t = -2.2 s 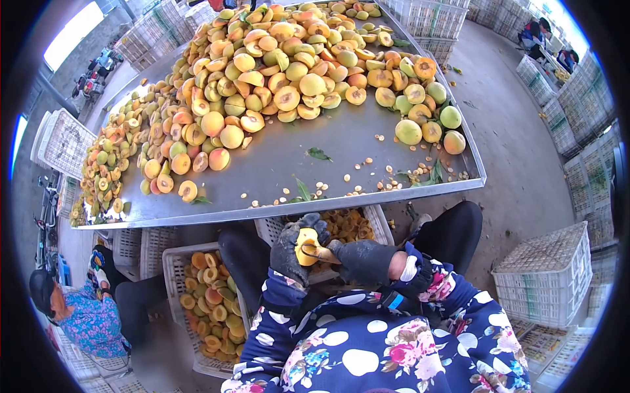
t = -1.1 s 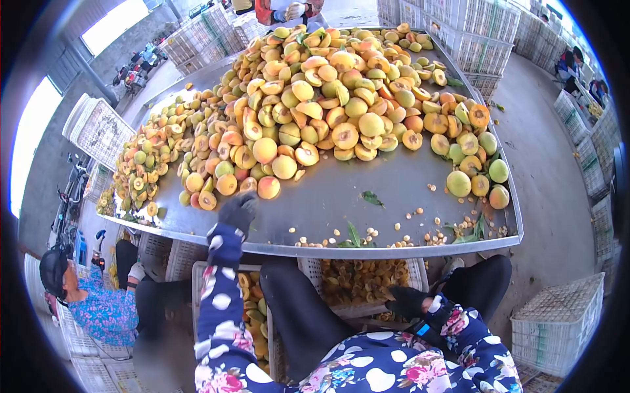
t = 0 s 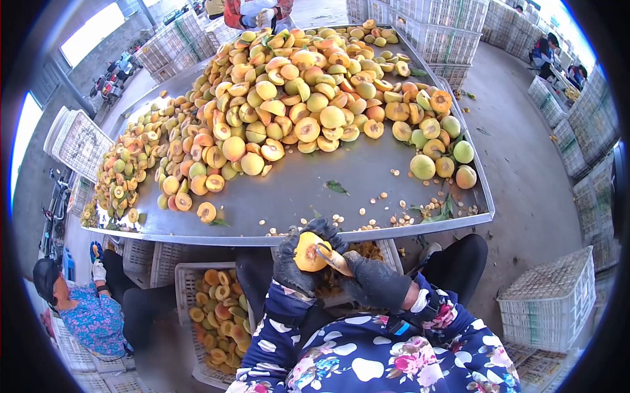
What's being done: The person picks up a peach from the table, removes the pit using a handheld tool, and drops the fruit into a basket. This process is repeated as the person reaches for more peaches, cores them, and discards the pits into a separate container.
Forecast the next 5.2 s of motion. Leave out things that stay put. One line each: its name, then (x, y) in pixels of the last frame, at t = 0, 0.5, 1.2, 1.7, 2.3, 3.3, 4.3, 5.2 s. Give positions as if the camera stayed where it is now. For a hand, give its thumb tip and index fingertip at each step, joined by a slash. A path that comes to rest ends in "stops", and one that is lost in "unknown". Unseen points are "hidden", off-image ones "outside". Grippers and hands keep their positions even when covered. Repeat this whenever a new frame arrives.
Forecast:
wooden-handled pitting tool: (334, 259) (330, 262) (322, 269) (320, 267) (359, 277) hidden (348, 255) (344, 262)
yellow peach half: (307, 129) (307, 129) (307, 129) (307, 129) (307, 129) (309, 138) (328, 249) (329, 254)
left hand: (292, 232)/(318, 224) (327, 248)/(331, 235) (320, 256)/(326, 249) (309, 248)/(306, 237) (228, 275)/(230, 275) (311, 134)/(300, 129) (331, 234)/(344, 221) (309, 238)/(330, 222)
right hand: (343, 281)/(343, 266) (347, 281)/(345, 266) (333, 287)/(334, 277) (322, 285)/(319, 287) (363, 288)/(365, 280) (363, 283)/(367, 278) (353, 280)/(356, 267) (342, 288)/(348, 270)

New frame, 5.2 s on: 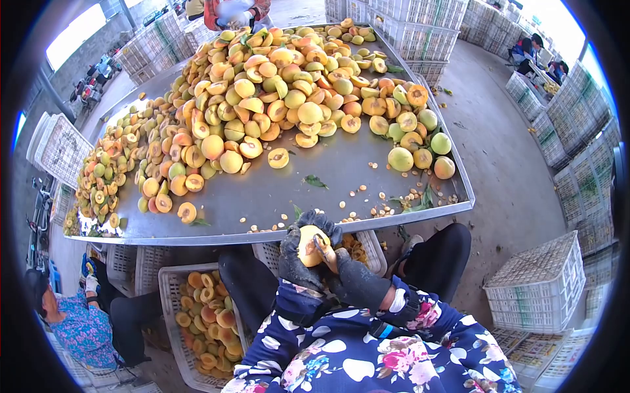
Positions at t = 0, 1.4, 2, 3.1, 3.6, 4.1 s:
wooden-handled pitting tool: (327, 253) (310, 262) (303, 264) (348, 255) (354, 218) (354, 215)
yellow peach half: (312, 246) (301, 243) (296, 247) hidden hidden hidden
yellow peach half: (279, 157) (279, 157) (279, 157) (279, 157) (290, 181) (326, 228)
left hand: (291, 230)/(311, 214) (295, 241)/(299, 227) (283, 236)/(290, 220) (253, 162)/(256, 146) (291, 178)/(290, 168) (334, 238)/(330, 211)
right hand: (327, 280)/(332, 261) (312, 280)/(310, 281) (304, 279)/(297, 285) (345, 266)/(347, 268) (352, 241)/(343, 232) (348, 234)/(342, 224)

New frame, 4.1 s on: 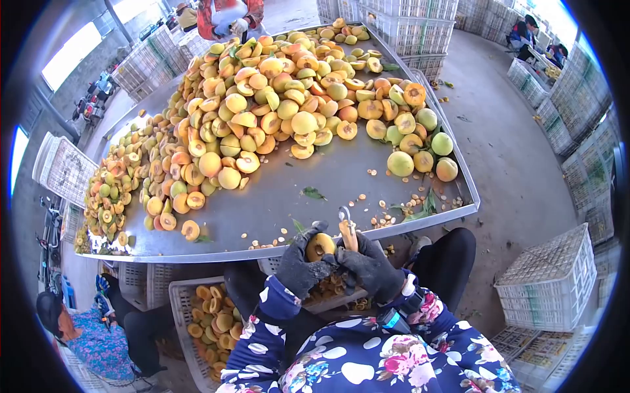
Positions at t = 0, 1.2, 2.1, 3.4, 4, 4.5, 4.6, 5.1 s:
wooden-handled pitting tool: (348, 232) (330, 274) (317, 280) (306, 281) (306, 281) (308, 287) (308, 289) (309, 293)
yellow peach half: (319, 247) (312, 269) (310, 270) (299, 266) (297, 269) (300, 274) stops
left hand: (329, 255)/(324, 228) (292, 252)/(313, 239) (305, 261)/(314, 256) (292, 257)/(295, 247) (284, 258)/(296, 247) (291, 261)/(305, 256) stops
right hand: (341, 252)/(336, 241) (337, 295)/(338, 279) (326, 301)/(325, 286) (310, 303)/(312, 297) (314, 300)/(312, 285) (316, 305)/(311, 295) (318, 307)/(313, 300) (312, 308)/(316, 313)

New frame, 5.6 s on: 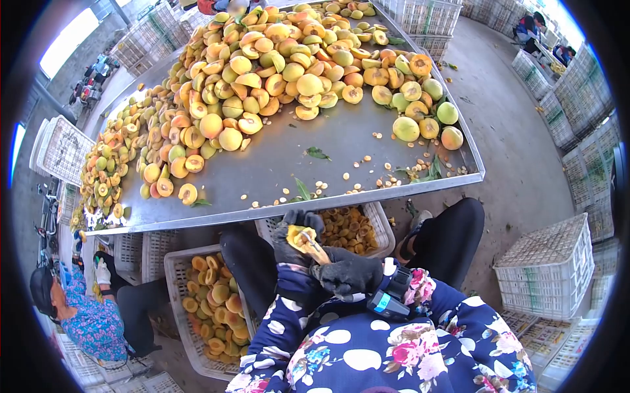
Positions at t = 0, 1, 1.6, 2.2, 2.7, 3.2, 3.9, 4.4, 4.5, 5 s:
wooden-handled pitting tool: (317, 253) hidden (356, 222) (364, 184) (351, 196) (331, 225) (327, 241) (328, 247) stops
yellow peach half: (250, 123) hidden (292, 140) (344, 213) (323, 211) (312, 220) (315, 233) (319, 241) stops
left hand: (287, 221)/(301, 212) (257, 113)/(240, 117) (295, 141)/(283, 131) (341, 216)/(336, 198) (307, 204)/(317, 183) (289, 200)/(310, 186) (320, 224)/(322, 212) (324, 229)/(329, 217) (321, 225)/(327, 214) (318, 227)/(324, 219)
right hand: (322, 272)/(314, 274) (355, 262)/(359, 258) (360, 242)/(355, 235) (353, 205)/(348, 199) (341, 205)/(330, 199) (338, 249)/(341, 231) (337, 262)/(334, 245) (335, 267)/(330, 255) (334, 268)/(330, 259) (332, 273)/(325, 263)

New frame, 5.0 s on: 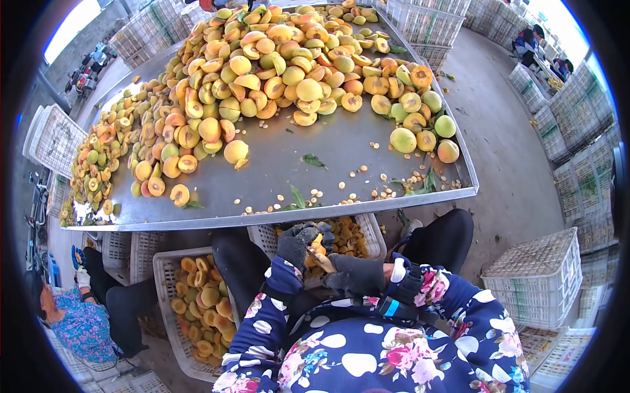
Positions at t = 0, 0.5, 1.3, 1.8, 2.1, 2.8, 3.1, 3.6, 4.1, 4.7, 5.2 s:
wooden-handled pitting tool: (322, 260) (317, 257) (318, 246) (318, 241) (318, 238) (318, 230) (315, 232) (308, 233) (301, 239) (295, 241) (291, 246)
yellow peach half: (314, 252) (310, 240) (300, 240) hidden hidden hidden hidden hidden hidden hidden hidden
large yellow peach half: (236, 151) (236, 151) (236, 151) (236, 151) (238, 149) (269, 206) (289, 223) (291, 227) (286, 233) stops
left hand: (313, 236)/(319, 228) (305, 231)/(309, 227) (298, 232)/(295, 224) (184, 267)/(182, 267) (230, 152)/(221, 145) (247, 182)/(276, 173) (264, 206)/(289, 189) (264, 217)/(285, 195) (271, 217)/(290, 207) (294, 226)/(293, 209) (291, 233)/(290, 221)
right hand: (327, 283)/(319, 273) (320, 274)/(320, 279) (318, 272)/(316, 269) (349, 271)/(353, 264) (349, 264)/(352, 261) (323, 254)/(322, 237) (322, 259)/(324, 239) (310, 264)/(315, 241) (310, 261)/(311, 247) (303, 264)/(304, 249) (297, 265)/(297, 255)

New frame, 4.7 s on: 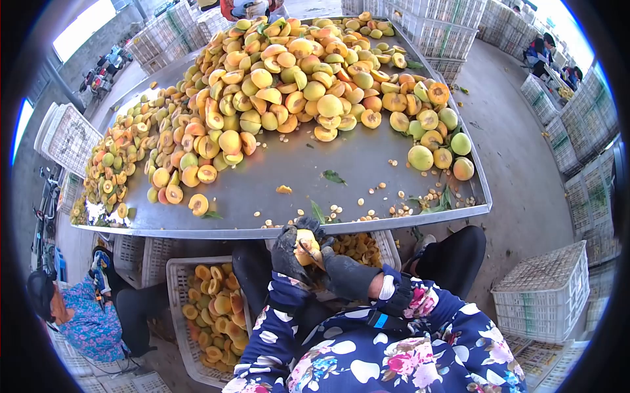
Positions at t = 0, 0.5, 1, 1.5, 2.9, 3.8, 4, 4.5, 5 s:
wooden-handled pitting tool: (315, 255) (311, 261) (311, 263) (310, 263) hidden (365, 243) (358, 242) (345, 250) (334, 256)
orange-yellow peach half: hidden hidden hidden hidden hidden (307, 187) (318, 218) (326, 243) (320, 248)
left hand: (315, 241)/(315, 224) (312, 247)/(311, 236) (300, 243)/(294, 232) (292, 231)/(307, 219) (209, 240)/(210, 237) (296, 173)/(316, 164) (303, 198)/(325, 190) (304, 225)/(328, 214) (312, 233)/(326, 225)
right hand: (321, 278)/(323, 263) (316, 279)/(316, 269) (310, 282)/(309, 282) (309, 277)/(305, 281) (371, 283)/(373, 277) (372, 262)/(364, 255) (363, 268)/(357, 252) (352, 272)/(354, 255) (342, 277)/(345, 262)

